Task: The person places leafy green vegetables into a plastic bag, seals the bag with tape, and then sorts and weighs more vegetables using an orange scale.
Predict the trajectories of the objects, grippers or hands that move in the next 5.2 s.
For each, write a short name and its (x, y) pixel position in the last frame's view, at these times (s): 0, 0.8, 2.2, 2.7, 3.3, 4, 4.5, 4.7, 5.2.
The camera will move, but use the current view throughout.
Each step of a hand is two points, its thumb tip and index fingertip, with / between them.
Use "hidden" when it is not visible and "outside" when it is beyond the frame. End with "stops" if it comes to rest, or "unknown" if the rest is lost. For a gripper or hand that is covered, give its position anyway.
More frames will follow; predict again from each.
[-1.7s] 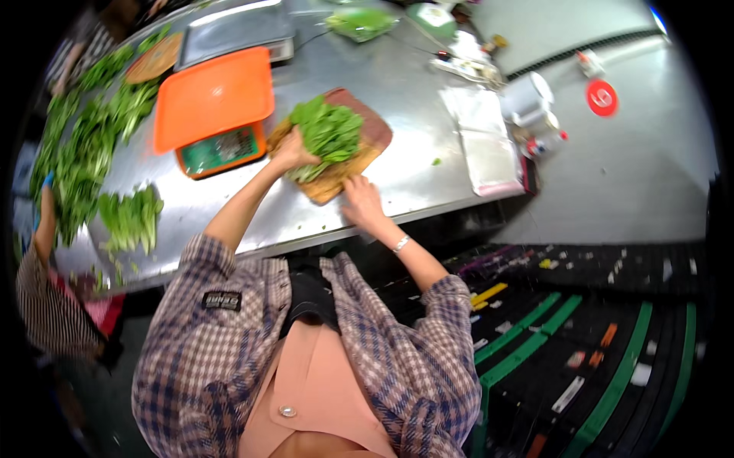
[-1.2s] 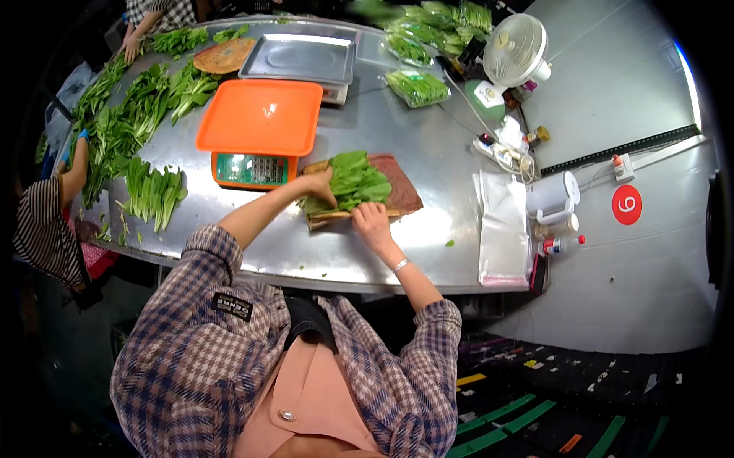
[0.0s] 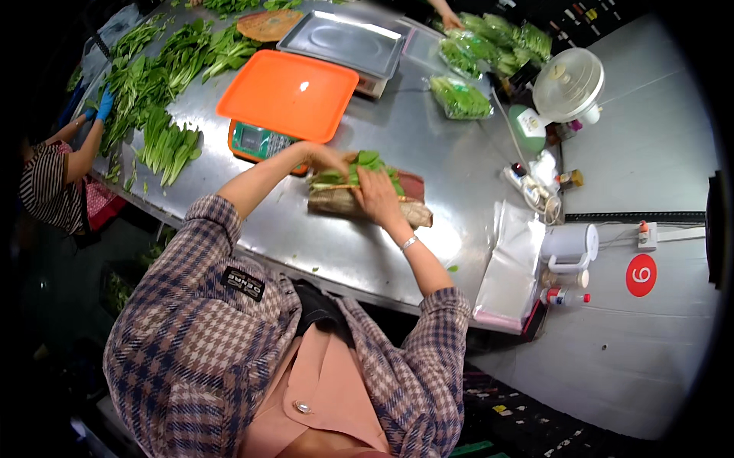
brown wrapping sheet: (367, 203) (377, 208) (368, 218) (474, 281) (476, 374) (474, 336) (435, 292) (414, 270) (382, 240)
bunch of leafy greens: (361, 174) (376, 179) (378, 169) hidden hidden (504, 309) hidden hidden hidden
clear plastic bag: (505, 291) (505, 291) (505, 291) (505, 291) (491, 292) (509, 293) (464, 223) (405, 198) (396, 179)
left hand: (349, 180)/(357, 164) (381, 175)/(372, 170) (367, 203)/(340, 181) (477, 282)/(489, 239) (482, 296)/(482, 296) (505, 279)/(505, 274) (463, 221)/(460, 217) (441, 217)/(442, 214) (422, 215)/(426, 210)
right hand: (355, 188)/(362, 166) (370, 191)/(378, 175) (371, 181)/(391, 159) (490, 263)/(506, 244) (501, 383)/(493, 366) (491, 306)/(504, 292) (456, 249)/(448, 233) (435, 223)/(428, 212) (391, 197)/(410, 174)

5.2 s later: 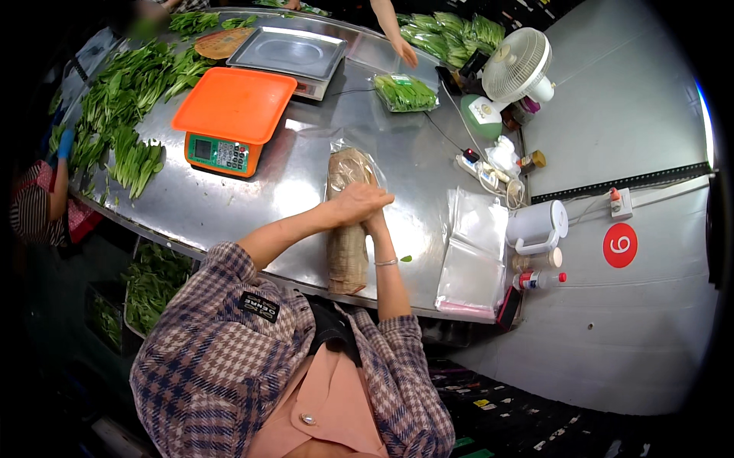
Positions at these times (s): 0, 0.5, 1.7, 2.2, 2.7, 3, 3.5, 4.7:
brown wrapping sheet: (349, 227) (355, 221) (318, 212) (334, 216) (332, 194) (344, 194) (369, 179) (358, 186)
bunch of leafy greens: hidden (370, 182) (331, 184) (328, 178) (355, 183) (364, 184) (389, 198) (379, 180)
clear plastic bag: (356, 174) (365, 173) (312, 179) (317, 180) (339, 178) (344, 182) (342, 183) (376, 183)
left hand: (378, 201)/(381, 196) (341, 212)/(341, 204) (319, 266)/(320, 253) (337, 216)/(351, 197) (367, 243)/(368, 238) (361, 237)/(363, 227) (375, 186)/(368, 181) (355, 202)/(357, 153)
right hand: (354, 190)/(370, 170) (353, 190)/(386, 168) (311, 183)/(322, 151) (316, 179)/(322, 155) (329, 164)/(338, 141) (336, 168)/(343, 151) (351, 162)/(362, 157) (392, 198)/(393, 197)

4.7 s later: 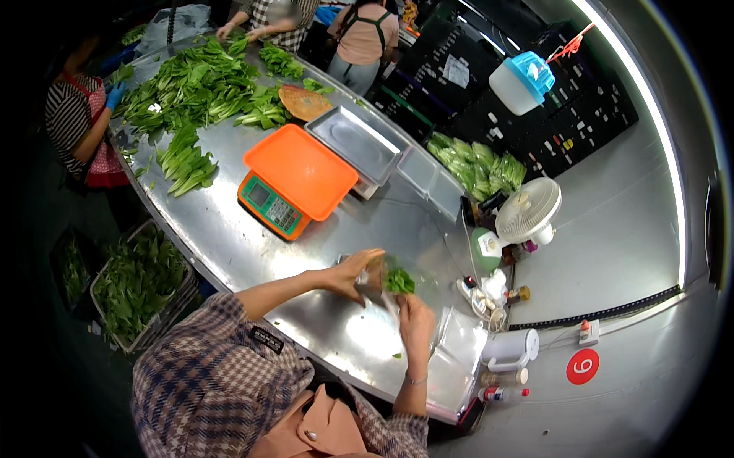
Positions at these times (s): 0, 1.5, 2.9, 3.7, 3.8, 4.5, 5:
brown wrapping sheet: (376, 281) (488, 307) (461, 364) stops
bunch of leafy greens: (397, 281) (374, 310) (367, 306) (373, 301) (381, 298) (362, 300) (343, 302)
clear plastic bag: (392, 283) (380, 307) (380, 303) (381, 298) (387, 297) (370, 297) (357, 299)
left hand: (370, 293)/(387, 254) (365, 307)/(373, 260) (413, 270)/(410, 272) (365, 250)/(364, 254) (355, 257)/(355, 261) (344, 259)/(349, 262) (329, 250)/(333, 254)
right hand: (404, 298)/(404, 298) (541, 338)/(550, 331) (424, 330)/(420, 328) (436, 316)/(429, 314) (443, 327)/(432, 323) (436, 318)/(431, 315) (413, 317)/(412, 310)

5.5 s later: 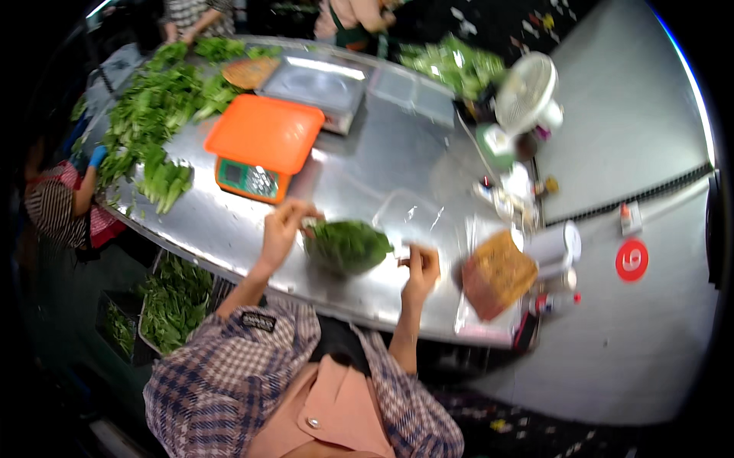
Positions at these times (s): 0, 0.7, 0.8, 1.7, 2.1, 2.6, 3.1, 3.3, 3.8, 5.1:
bunch of leafy greens: (346, 246) (362, 228) (368, 204) (361, 196) (361, 196) (361, 196) (361, 196) (361, 196) (361, 196) (354, 234)
clear plastic bag: (358, 238) (368, 218) (372, 199) (362, 194) (362, 194) (362, 194) (362, 194) (362, 194) (362, 194) (354, 234)
thin clear tape strip: hidden hidden hidden (333, 264) (314, 258) (329, 281) (327, 264) (311, 259) (315, 271) hidden
left hand: (305, 206)/(313, 210) (320, 163)/(326, 167) (324, 148)/(332, 150) (316, 247)/(316, 252) (313, 250)/(313, 257) (313, 247)/(310, 255) (312, 250)/(311, 256) (311, 251)/(310, 256) (312, 261)/(311, 263) (328, 219)/(330, 219)
right hand: (415, 248)/(413, 247) (439, 207)/(438, 206) (446, 193)/(445, 191) (351, 261)/(357, 248) (314, 262)/(315, 250) (348, 314)/(350, 309) (335, 273)/(339, 261) (312, 262)/(313, 252) (405, 391)/(404, 388) (395, 246)/(390, 251)

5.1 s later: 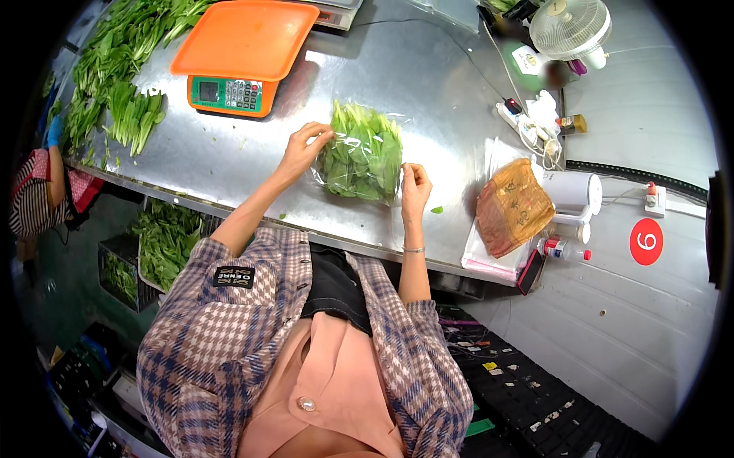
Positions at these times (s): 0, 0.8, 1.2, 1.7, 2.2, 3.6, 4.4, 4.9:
bunch of leafy greens: (361, 153) (361, 137) (376, 142) (395, 140) (495, 46) (407, 6) stops
clear plastic bag: (361, 153) (361, 137) (377, 140) (395, 139) (495, 46) (407, 6) stops
left hand: (329, 133)/(331, 132) (332, 111)/(316, 111) (341, 113)/(340, 116) (372, 107)/(369, 108) (508, 94)/(499, 64) (142, 116)/(129, 122) (133, 121)/(128, 118) (145, 131)/(133, 133)
right hand: (407, 165)/(401, 170) (434, 202)/(442, 204) (432, 212)/(432, 216) (406, 230)/(404, 228) (415, 222)/(411, 221) (143, 129)/(166, 116) (149, 121)/(159, 107) (140, 130)/(145, 127)

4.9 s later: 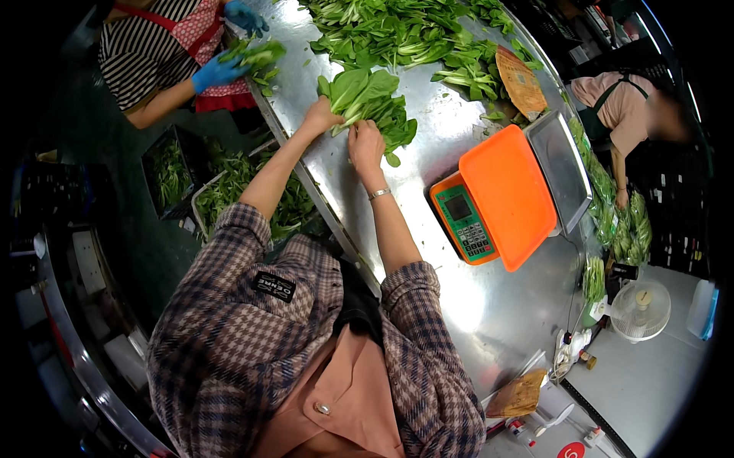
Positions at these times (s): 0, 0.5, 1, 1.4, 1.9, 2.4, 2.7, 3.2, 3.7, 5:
bunch of bok choy: (358, 94) (355, 92) (351, 97) (351, 96) (346, 101) (346, 100) (345, 107) (348, 106) (350, 100) (367, 114)
small bunch of bok choy: (396, 126) (396, 126) (396, 126) (396, 126) (396, 126) (396, 126) (396, 126) (396, 126) (380, 134) (422, 153)
left hand: (344, 119)/(329, 103) (345, 115)/(344, 111) (355, 133)/(356, 123) (355, 136)/(357, 125) (352, 129)/(358, 123) (350, 129)/(356, 125) (353, 124)/(360, 124) (357, 125)/(360, 123) (365, 127)/(363, 113) (371, 134)/(375, 130)
right hand: (353, 125)/(358, 127) (346, 112)/(358, 118) (360, 115)/(369, 118) (361, 111)/(373, 116) (360, 126)/(372, 130) (365, 125)/(374, 127) (351, 136)/(363, 136) (364, 136)/(372, 141) (378, 151)/(388, 159) (405, 159)/(407, 160)

